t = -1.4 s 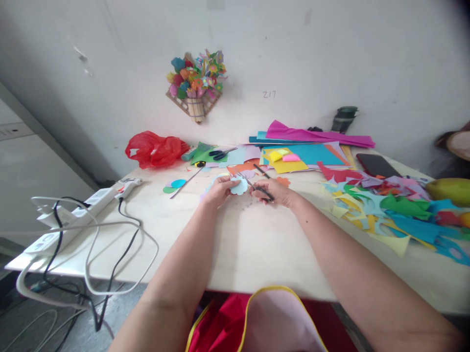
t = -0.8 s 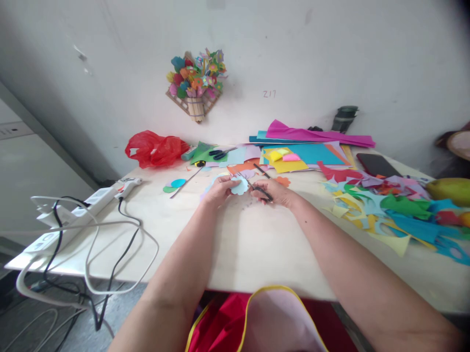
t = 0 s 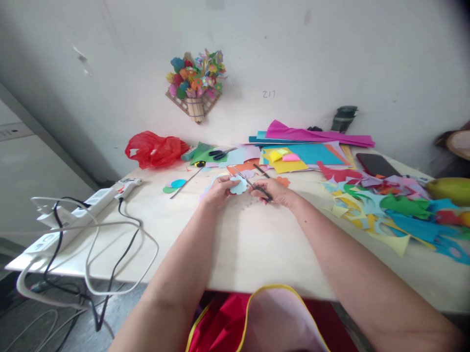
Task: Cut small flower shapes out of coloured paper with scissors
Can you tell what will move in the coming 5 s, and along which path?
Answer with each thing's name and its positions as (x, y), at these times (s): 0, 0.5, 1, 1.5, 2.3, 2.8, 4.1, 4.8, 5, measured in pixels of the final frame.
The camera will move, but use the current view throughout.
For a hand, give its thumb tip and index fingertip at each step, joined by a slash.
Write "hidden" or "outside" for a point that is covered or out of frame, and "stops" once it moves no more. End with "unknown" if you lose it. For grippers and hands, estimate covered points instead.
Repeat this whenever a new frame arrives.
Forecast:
black-handled scissors: (254, 188) (258, 182) (254, 192) (257, 198) (257, 198) (257, 198) (254, 192) (255, 191) (261, 188)
light blue paper flower: (239, 186) (236, 181) (235, 178) (242, 181) (244, 180) (245, 180) (236, 173) (232, 171) (231, 171)
left hand: (242, 182)/(235, 185) (237, 179)/(236, 179) (236, 176)/(239, 173) (246, 179)/(246, 180) (244, 182)/(239, 183) (238, 173)/(239, 181) (239, 177)/(235, 178) (236, 174)/(232, 174) (235, 174)/(232, 173)
right hand: (247, 196)/(250, 193) (253, 191)/(257, 187) (259, 199)/(256, 191) (247, 181)/(248, 182) (253, 179)/(253, 175) (250, 185)/(253, 186) (263, 195)/(257, 190) (266, 193)/(256, 189) (272, 192)/(261, 188)

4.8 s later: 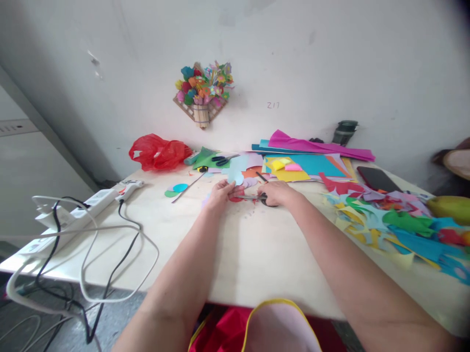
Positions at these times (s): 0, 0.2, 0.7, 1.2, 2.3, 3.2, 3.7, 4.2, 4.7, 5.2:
black-handled scissors: (258, 198) (263, 196) (266, 182) (259, 182) (260, 179) (263, 184) (268, 190) (264, 195) (261, 197) (260, 198)
light blue paper flower: (236, 178) (234, 177) (238, 180) (247, 184) (246, 185) (237, 178) (235, 178) (237, 181) stops
left hand: (239, 181)/(236, 181) (238, 181)/(235, 180) (240, 185)/(238, 183) (245, 189)/(242, 189) (246, 190)/(243, 190) (240, 183)/(235, 184) (237, 180)/(230, 184) (237, 182)/(228, 185) (234, 184)/(231, 184) (234, 185)/(233, 183)
right hand: (269, 201)/(258, 197) (274, 201)/(263, 197) (256, 184)/(258, 183) (248, 185)/(254, 178) (248, 184)/(256, 177) (254, 186)/(260, 191) (263, 193)/(268, 198) (259, 202)/(267, 203) (256, 206)/(261, 206) (257, 207)/(258, 206)

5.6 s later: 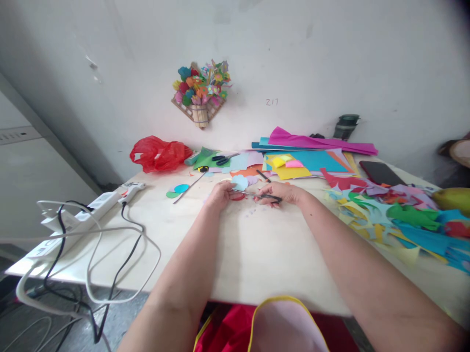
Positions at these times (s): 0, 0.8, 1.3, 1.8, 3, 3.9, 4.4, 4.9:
black-handled scissors: (260, 196) (259, 195) (259, 195) (259, 195) (265, 187) (258, 187) (259, 184) (258, 178)
light blue paper flower: (239, 183) (240, 183) (240, 183) (240, 183) (234, 175) (234, 175) (236, 176) (243, 178)
right hand: (256, 205)/(257, 204) (255, 206)/(256, 205) (254, 206)/(255, 204) (254, 204)/(255, 203) (259, 192)/(265, 196) (248, 195)/(254, 192) (249, 191)/(254, 186) (246, 184)/(252, 176)

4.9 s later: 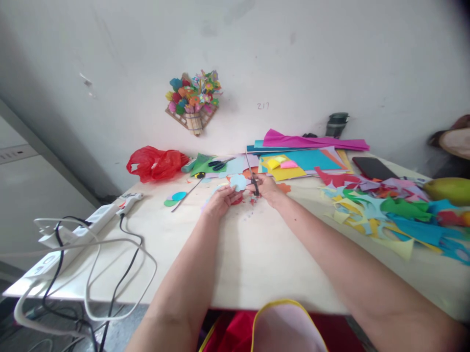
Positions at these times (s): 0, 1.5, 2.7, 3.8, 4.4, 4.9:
black-handled scissors: (253, 181) (255, 191) stops
right hand: (242, 188)/(248, 179) (247, 198)/(253, 198) stops

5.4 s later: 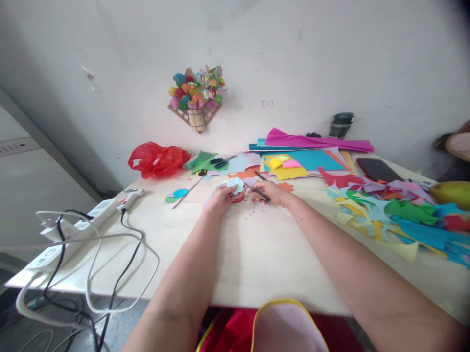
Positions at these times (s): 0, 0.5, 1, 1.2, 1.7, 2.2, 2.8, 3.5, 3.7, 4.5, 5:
left hand: (239, 186)/(237, 183) (242, 185)/(238, 185) (241, 186)/(237, 187) (242, 185)/(236, 188) (240, 186)/(237, 186) (240, 186)/(236, 186) (242, 186)/(238, 187) (241, 186)/(235, 189) (241, 186)/(235, 189) (240, 184)/(233, 188) (238, 181)/(228, 187)

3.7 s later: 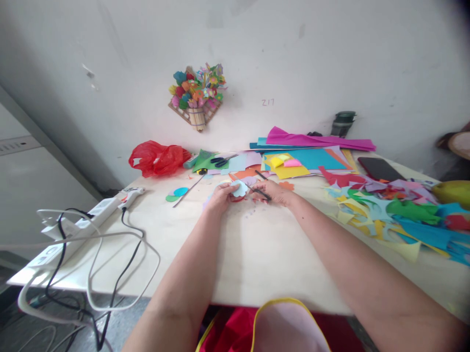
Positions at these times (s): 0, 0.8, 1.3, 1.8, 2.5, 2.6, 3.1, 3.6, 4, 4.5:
right hand: (249, 199)/(249, 197) (248, 192)/(254, 195) (243, 193)/(252, 195) (242, 192)/(249, 195) (241, 192)/(249, 195) (242, 192)/(249, 195) (240, 193)/(248, 194) (246, 192)/(252, 194) (249, 197)/(256, 199) (251, 200)/(257, 200)

